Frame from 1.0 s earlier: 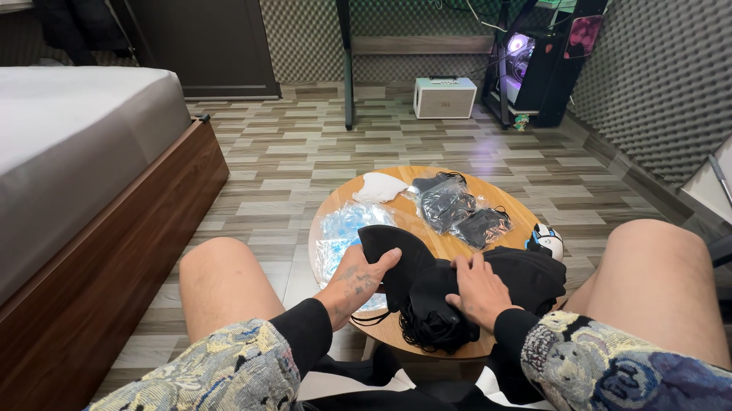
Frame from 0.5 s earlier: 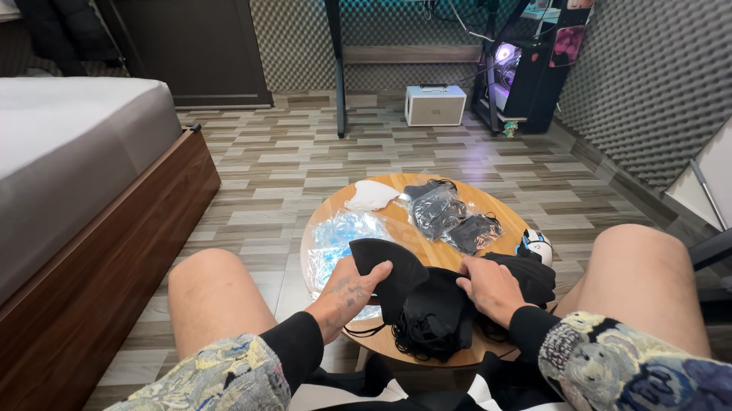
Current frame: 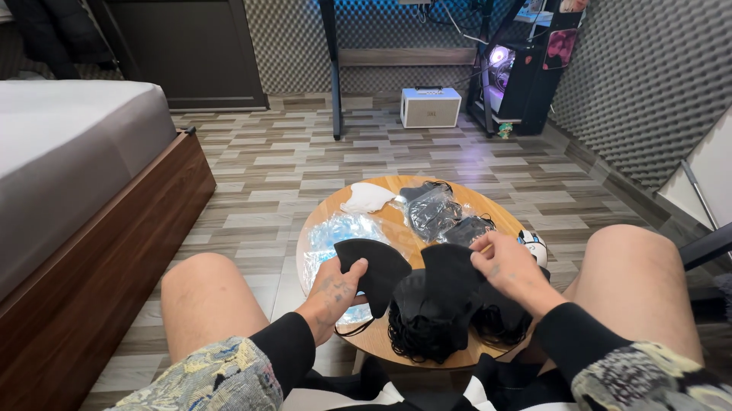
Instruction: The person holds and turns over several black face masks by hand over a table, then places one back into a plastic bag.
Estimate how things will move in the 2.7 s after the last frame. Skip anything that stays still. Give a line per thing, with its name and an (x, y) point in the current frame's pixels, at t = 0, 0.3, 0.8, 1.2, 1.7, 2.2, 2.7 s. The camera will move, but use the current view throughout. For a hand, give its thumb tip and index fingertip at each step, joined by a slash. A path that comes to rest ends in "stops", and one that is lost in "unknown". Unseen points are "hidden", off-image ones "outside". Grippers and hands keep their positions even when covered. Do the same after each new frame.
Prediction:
black face mask: (448, 275) (433, 263) (410, 273) (417, 268) (412, 273) (400, 268) (393, 262)
left hand: (368, 256)/(367, 261) (357, 253)/(375, 264) (388, 248)/(405, 257) (383, 225)/(384, 225) (379, 229)/(385, 233) (388, 245)/(395, 263) (380, 249)/(393, 254)
right hand: (472, 260)/(473, 253) (460, 239)/(458, 243) (424, 249)/(427, 249) (437, 244)/(429, 249) (429, 255)/(422, 264) (440, 236)/(430, 256) (434, 304)/(445, 281)

